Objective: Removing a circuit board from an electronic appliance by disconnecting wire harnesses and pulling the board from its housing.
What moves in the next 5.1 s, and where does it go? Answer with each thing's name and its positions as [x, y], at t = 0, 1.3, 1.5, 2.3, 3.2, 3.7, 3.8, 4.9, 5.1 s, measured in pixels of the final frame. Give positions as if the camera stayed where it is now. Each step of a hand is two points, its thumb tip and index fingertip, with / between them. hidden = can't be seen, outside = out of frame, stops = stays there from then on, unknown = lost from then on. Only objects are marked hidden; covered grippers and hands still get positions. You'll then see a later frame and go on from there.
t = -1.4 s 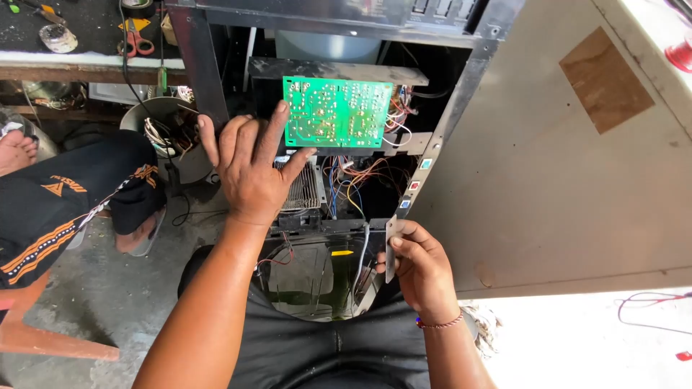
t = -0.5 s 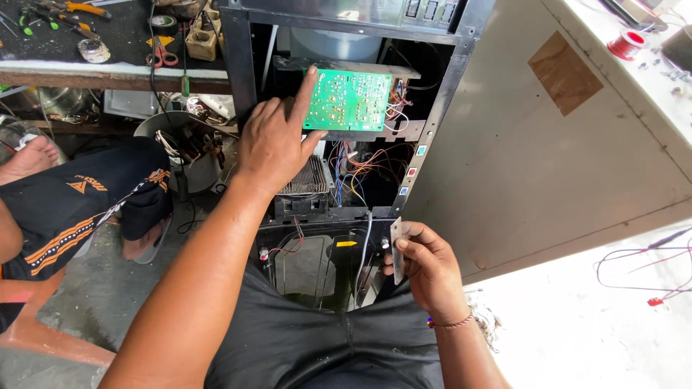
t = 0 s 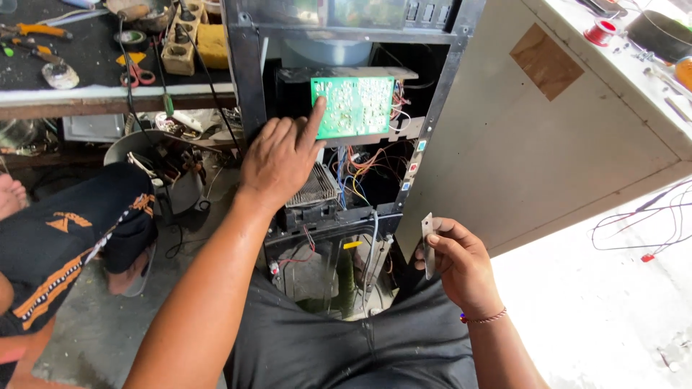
green circuit board: [353, 107] [354, 103] [357, 104] [351, 108] [355, 103] [356, 104] [357, 109] [372, 158] [374, 156]
flat metal blade: [428, 245] [404, 196] [376, 236] hidden [412, 78] [405, 77] [408, 77] [436, 156] [440, 157]
left hand: [323, 140]/[323, 104] [329, 138]/[330, 105] [328, 136]/[338, 109] [332, 142]/[328, 113] [337, 137]/[336, 104] [335, 139]/[334, 106] [333, 137]/[335, 106] [360, 167]/[359, 113] [359, 172]/[347, 115]
right hand: [432, 239]/[427, 230] [426, 185]/[409, 179] [384, 239]/[374, 242] [365, 274]/[362, 278] [399, 84]/[409, 68] [398, 94]/[398, 83] [396, 99]/[401, 79] [408, 150]/[410, 146] [411, 155]/[413, 149]

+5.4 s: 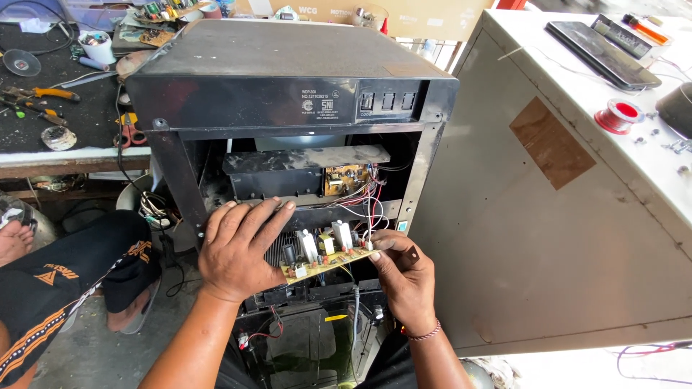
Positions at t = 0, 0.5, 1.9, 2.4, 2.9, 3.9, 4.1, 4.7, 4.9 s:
green circuit board: [325, 256] [322, 251] [317, 255] [314, 254] [319, 250] [308, 230] [307, 231] [333, 171] [345, 162]
flat metal blade: [407, 259] [404, 265] hidden hidden hidden hidden hidden [415, 179] [412, 174]
left hand: [308, 268]/[291, 205] [304, 270]/[298, 209] [273, 220]/[294, 210] [280, 222]/[293, 210] [279, 219]/[295, 209] [283, 242]/[287, 215] [281, 244]/[288, 219] [321, 178]/[307, 153] [322, 165]/[323, 137]

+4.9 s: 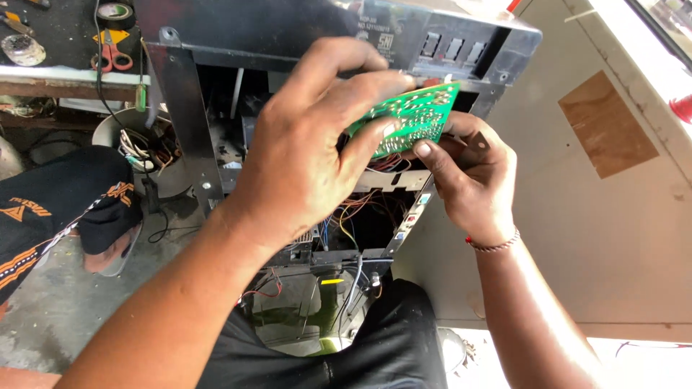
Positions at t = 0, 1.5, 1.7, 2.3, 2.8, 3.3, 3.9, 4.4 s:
green circuit board: [405, 119] [372, 151] [376, 146] [377, 141] [368, 146] [373, 143] [374, 141] [392, 134]
flat metal blade: [476, 144] [425, 159] [425, 153] [424, 152] [423, 154] [424, 150] stops
left hand: [387, 119]/[403, 81] [358, 267]/[320, 226] [362, 255]/[322, 227] [393, 288]/[354, 239] [387, 286]/[355, 241] [350, 225]/[328, 203] [349, 255]/[355, 253] [358, 251]/[363, 232]
right hand: [419, 148]/[425, 129] [389, 152]/[412, 177] [388, 153]/[426, 178] [383, 149]/[411, 170] [383, 148]/[406, 177] [383, 148]/[418, 173] [384, 148]/[424, 172] [386, 142]/[421, 162]

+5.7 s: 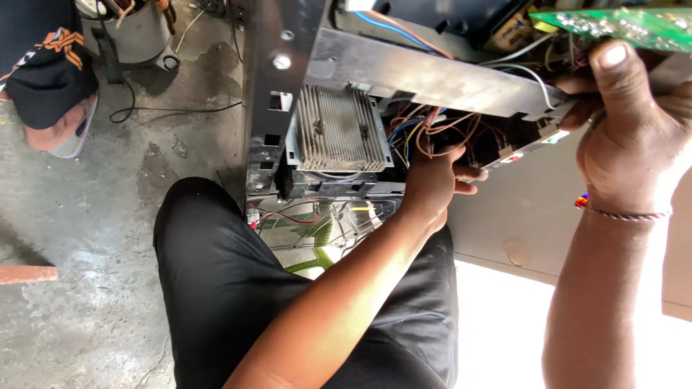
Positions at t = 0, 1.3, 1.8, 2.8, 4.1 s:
green circuit board: [616, 26] [624, 42] hidden hidden hidden
bundle of multicolored wires: [429, 130] [449, 140] [445, 137] [444, 138] [435, 135]
left hand: [457, 146]/[436, 112] [463, 171]/[457, 147] [447, 158]/[430, 144] [457, 172]/[439, 142] [465, 183]/[389, 146]
right hand: [609, 47]/[601, 51] [608, 43]/[642, 111] [623, 53]/[597, 83] [608, 53]/[585, 88] [602, 57]/[586, 77]

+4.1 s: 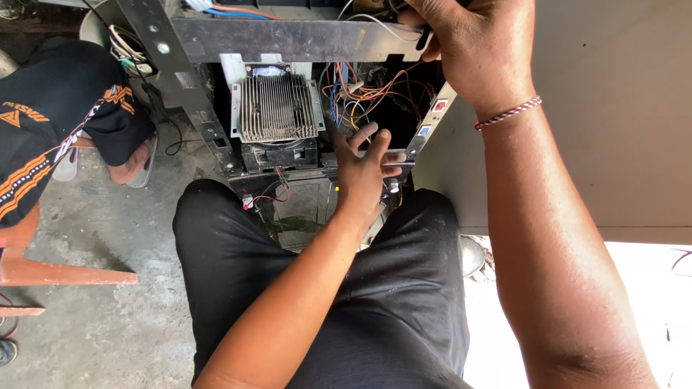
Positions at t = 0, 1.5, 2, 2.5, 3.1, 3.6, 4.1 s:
left hand: [383, 131]/[326, 116] [367, 133]/[344, 116] [409, 149]/[352, 112] [402, 149]/[351, 109] [391, 154]/[338, 116] [380, 151]/[332, 115] [388, 146]/[333, 108]

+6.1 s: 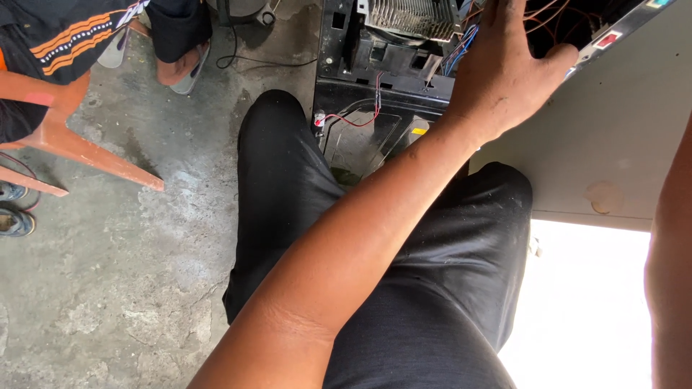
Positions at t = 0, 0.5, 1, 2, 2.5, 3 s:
bundle of multicolored wires: [467, 32] [470, 32] outside stops
left hand: [567, 49]/outside [561, 50]/[537, 2] outside outside outside outside

